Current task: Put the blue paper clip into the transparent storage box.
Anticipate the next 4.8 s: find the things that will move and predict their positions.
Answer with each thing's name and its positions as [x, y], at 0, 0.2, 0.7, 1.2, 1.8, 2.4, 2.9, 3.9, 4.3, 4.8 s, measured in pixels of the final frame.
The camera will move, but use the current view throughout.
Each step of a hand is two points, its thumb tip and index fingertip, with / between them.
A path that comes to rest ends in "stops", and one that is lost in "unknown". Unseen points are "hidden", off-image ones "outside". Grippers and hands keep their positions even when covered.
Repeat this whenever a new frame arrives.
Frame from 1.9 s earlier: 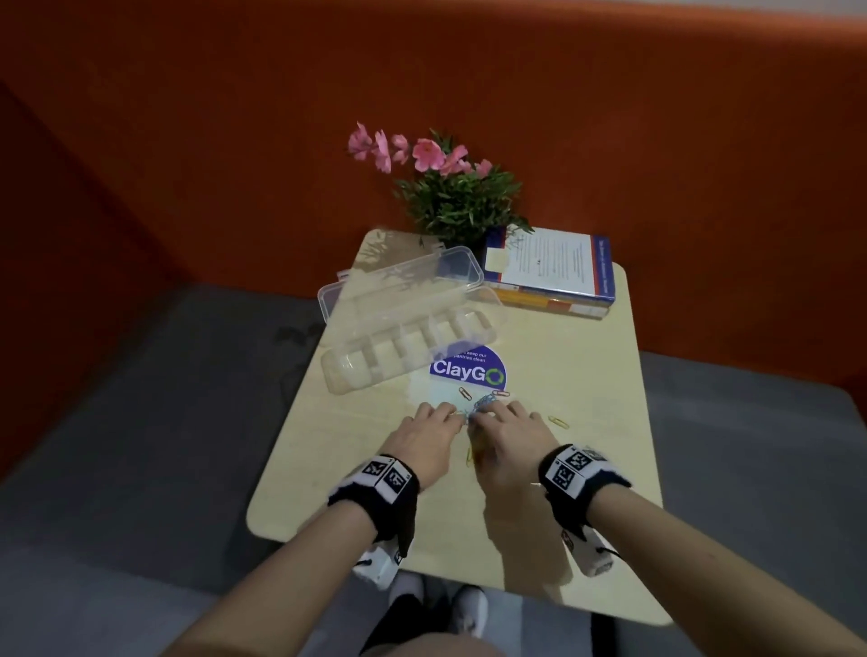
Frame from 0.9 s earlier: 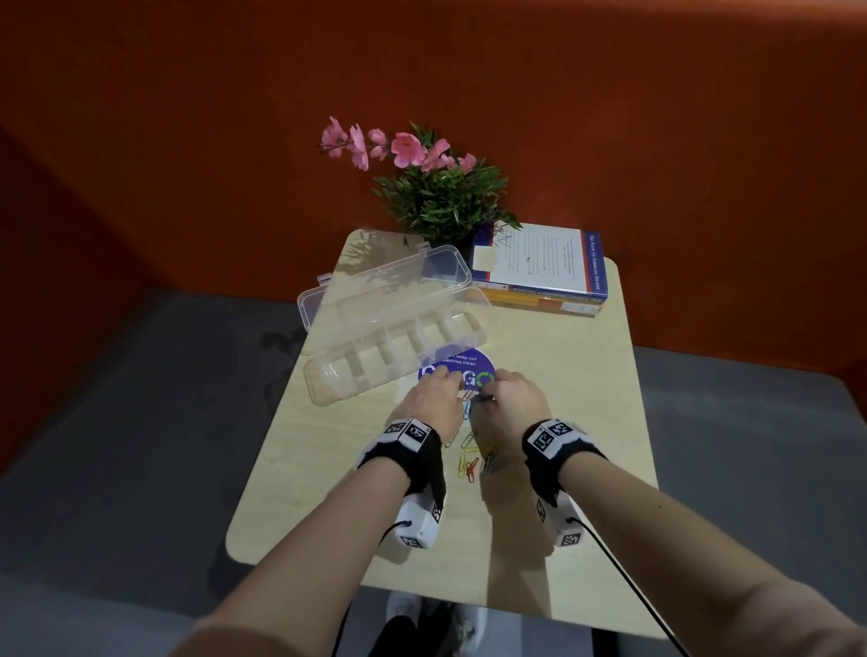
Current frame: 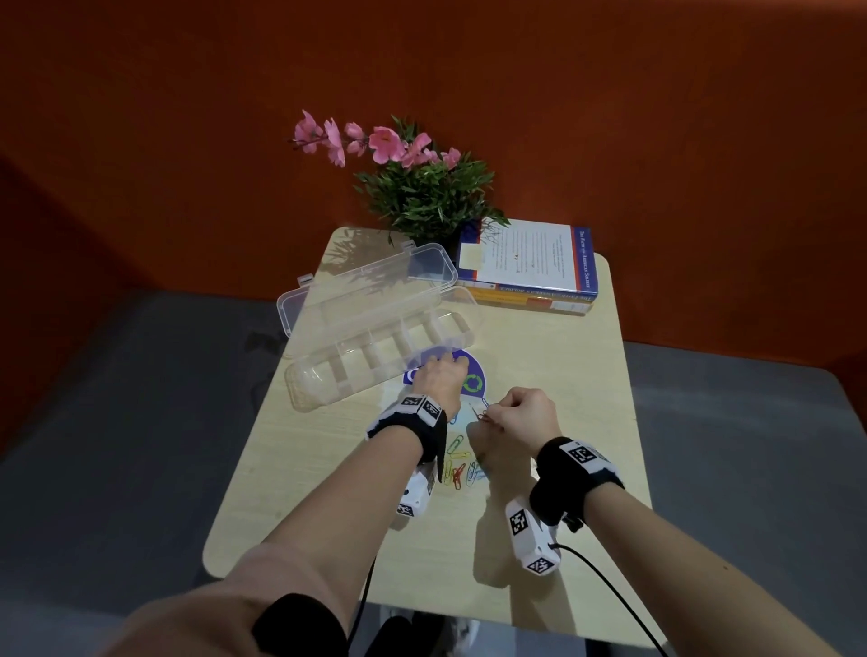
bunch of blue paper clips: [475, 473] [475, 473] [475, 473] [475, 473] [508, 482] [508, 464] [480, 466] [434, 417] [420, 402] [394, 385]
left hand: [440, 389]/[454, 368] [438, 390]/[452, 372] [440, 385]/[452, 369] [438, 371]/[455, 372] [462, 412]/[450, 393] [456, 393]/[457, 394] [352, 411]/[371, 408] [387, 445]/[383, 438] [335, 367]/[318, 369] [310, 376]/[284, 398]
right hand: [491, 413]/[501, 417] [495, 426]/[502, 430] [516, 449]/[515, 438] [485, 472]/[485, 463] [511, 463]/[521, 468] [511, 459]/[495, 433] [490, 422]/[488, 433] [498, 443]/[487, 443] [422, 387]/[420, 388] [354, 445]/[350, 442]

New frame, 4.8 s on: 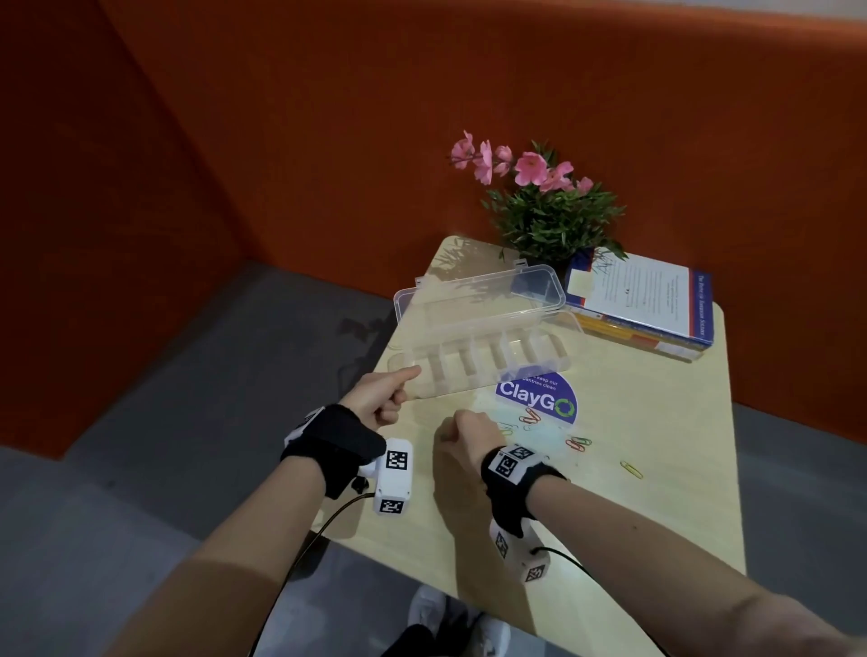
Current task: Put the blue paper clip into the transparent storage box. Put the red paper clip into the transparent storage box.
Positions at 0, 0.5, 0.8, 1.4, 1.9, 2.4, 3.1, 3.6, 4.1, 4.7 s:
bunch of blue paper clips: [515, 394] [492, 377] [479, 368] [428, 370] stops
left hand: [421, 369]/[399, 384] [419, 338]/[434, 344] [420, 319]/[422, 336] [418, 352]/[425, 357] [486, 434]/[496, 421] [480, 425]/[482, 423] [542, 416]/[529, 419] [535, 425]/[527, 417] [524, 393]/[519, 410] [458, 351]/[474, 352]
right hand: [448, 440]/[443, 437] [483, 404]/[482, 408] [468, 364]/[468, 356] [469, 345]/[452, 341] [520, 424]/[520, 422] [521, 430]/[517, 422] [562, 476]/[559, 470] [553, 483]/[557, 480] [582, 468]/[596, 469] [557, 414]/[560, 422]

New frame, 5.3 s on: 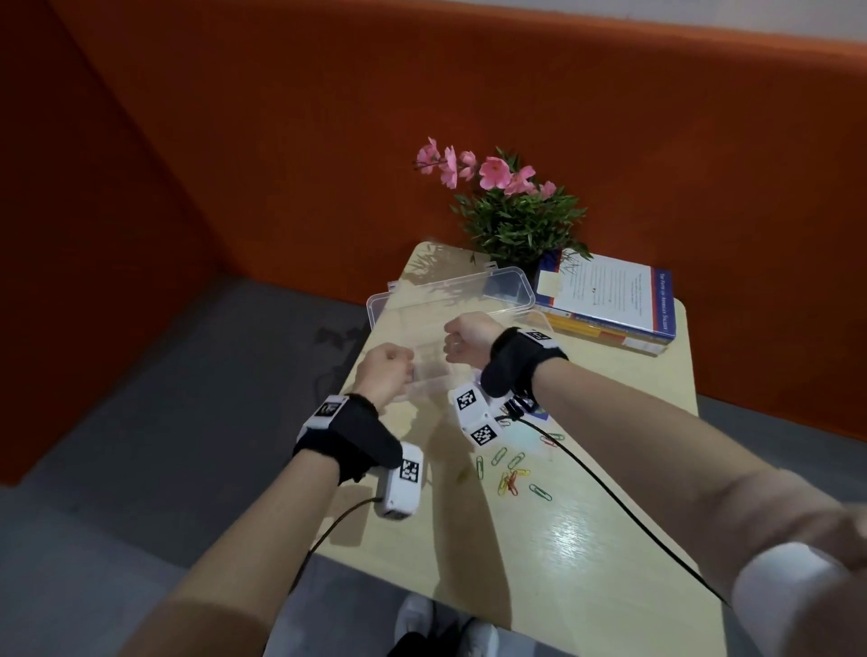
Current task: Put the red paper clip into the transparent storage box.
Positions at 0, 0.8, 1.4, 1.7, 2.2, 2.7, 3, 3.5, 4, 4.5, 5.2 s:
bunch of red paper clips: [512, 482] [512, 482] hidden hidden hidden hidden hidden hidden [508, 416] [493, 394] [470, 363]
bunch of white paper clips: [491, 401] [432, 368] stops
left hand: [402, 353]/[418, 357] [484, 436]/[486, 424] [523, 489]/[508, 471] [519, 484]/[506, 469] [497, 444]/[493, 445] [472, 415]/[478, 429] [493, 429]/[490, 436] [506, 431]/[520, 436] [511, 418]/[520, 430] [469, 350]/[470, 354] [443, 381]/[443, 393]
right hand: [447, 333]/[439, 335] [508, 416]/[512, 410] [539, 421]/[537, 426] [562, 428]/[564, 426] [553, 439]/[549, 442] [516, 446]/[526, 449] [525, 442]/[526, 446] [573, 444]/[582, 444] [558, 445]/[560, 454] [560, 431]/[564, 440] [497, 341]/[480, 329]

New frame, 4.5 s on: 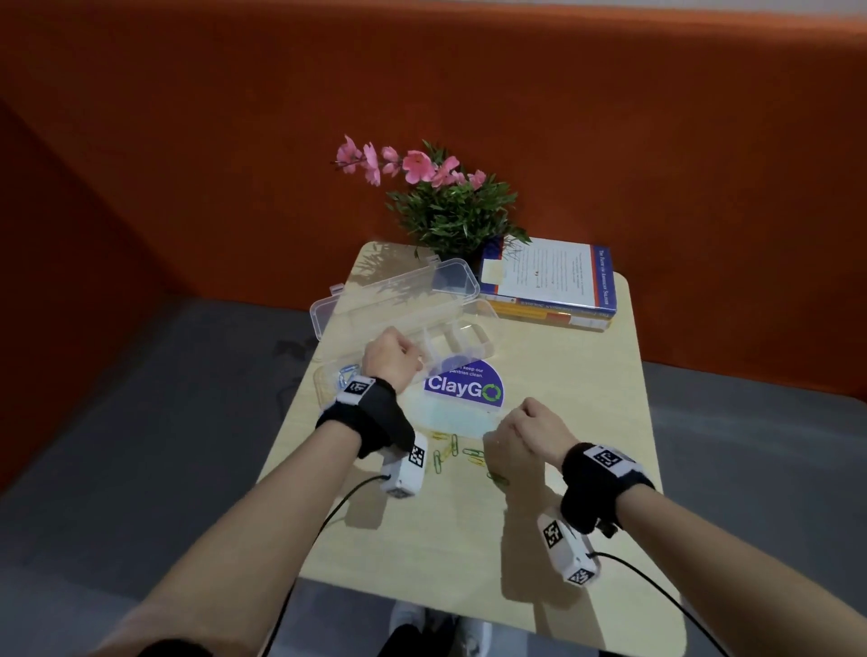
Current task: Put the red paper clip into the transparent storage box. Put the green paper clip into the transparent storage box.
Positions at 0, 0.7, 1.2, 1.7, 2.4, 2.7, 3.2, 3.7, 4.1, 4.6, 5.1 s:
bunch of red paper clips: [435, 387] [409, 359] stops
bunch of green paper clips: [452, 450] [452, 450] [452, 450] [452, 450] [449, 428] [447, 418] [445, 403] hidden hidden hidden hidden
left hand: [414, 347]/[414, 350] [389, 381]/[391, 393] [430, 444]/[428, 445] [433, 424]/[433, 421] [446, 432]/[453, 427] [459, 411]/[461, 410] [440, 392]/[450, 399] [439, 442]/[427, 440] [435, 464]/[433, 454] [455, 434]/[445, 441] [449, 411]/[451, 419]
right hand: [510, 417]/[515, 425] [440, 334]/[422, 325] [496, 416]/[486, 421] [484, 446]/[480, 442] [484, 438]/[481, 434] [486, 432]/[489, 432] [516, 412]/[513, 414] [503, 481]/[502, 477] [500, 478]/[500, 486] [524, 423]/[521, 413] [523, 425]/[524, 423]

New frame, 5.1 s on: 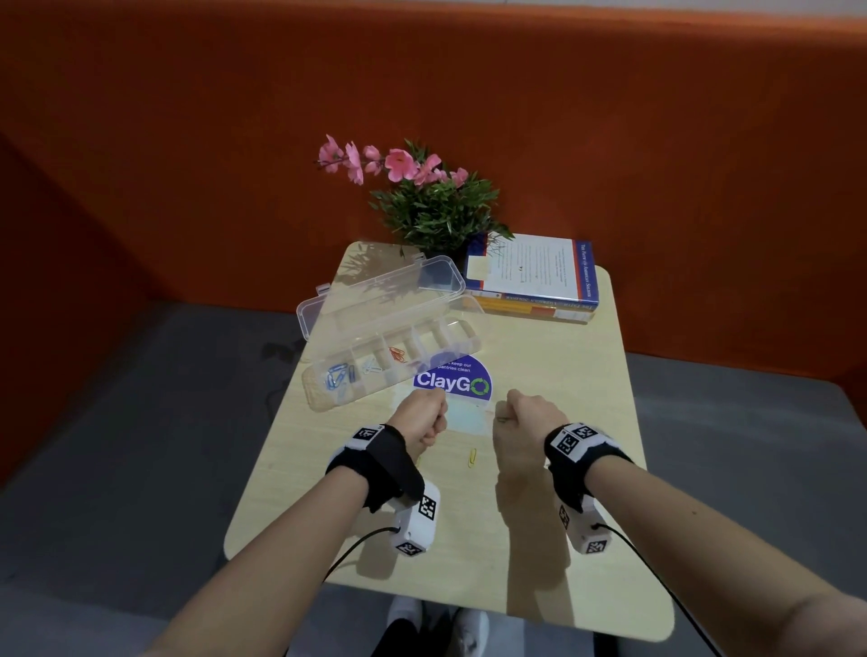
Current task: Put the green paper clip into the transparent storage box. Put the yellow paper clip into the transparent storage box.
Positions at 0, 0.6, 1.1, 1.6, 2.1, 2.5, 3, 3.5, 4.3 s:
left hand: [438, 405]/[440, 412] [412, 323]/[429, 324] [393, 307]/[405, 312] [407, 443]/[405, 436] [409, 474]/[414, 468] [404, 452]/[420, 440] [415, 422]/[429, 411] [425, 419]/[427, 415] [429, 427]/[439, 433]
right hand: [512, 417]/[513, 414] [515, 411]/[505, 411] [472, 337]/[464, 334] [492, 339]/[470, 329] [538, 447]/[537, 444] [490, 451]/[479, 445] [484, 456]/[474, 449] [487, 454]/[480, 444] [492, 479]/[488, 475]

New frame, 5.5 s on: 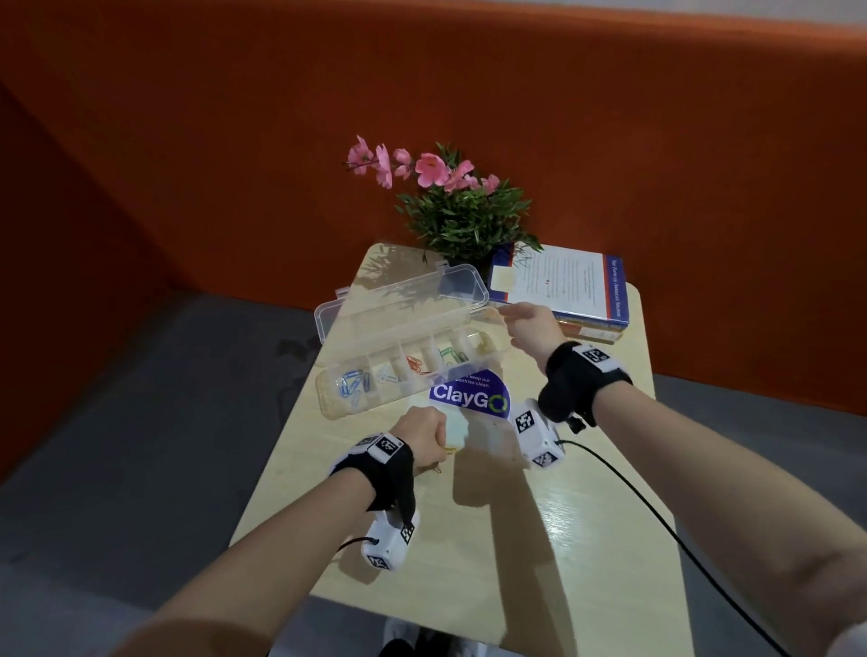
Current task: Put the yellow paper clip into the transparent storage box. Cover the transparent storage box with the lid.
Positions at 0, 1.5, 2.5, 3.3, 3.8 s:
transparent storage box with hinged lid: [408, 348] [408, 348] [409, 343] [423, 368] [425, 371]
bunch of yellow paper clips: [448, 448] [479, 343] hidden hidden hidden
left hand: [436, 452]/[441, 447] [345, 335]/[347, 335] [330, 325]/[323, 317] [365, 383]/[353, 337] [372, 409]/[363, 336]
right hand: [515, 326]/[496, 315] [448, 430]/[452, 434] [495, 288]/[487, 297] [500, 356]/[483, 330] [488, 384]/[483, 329]

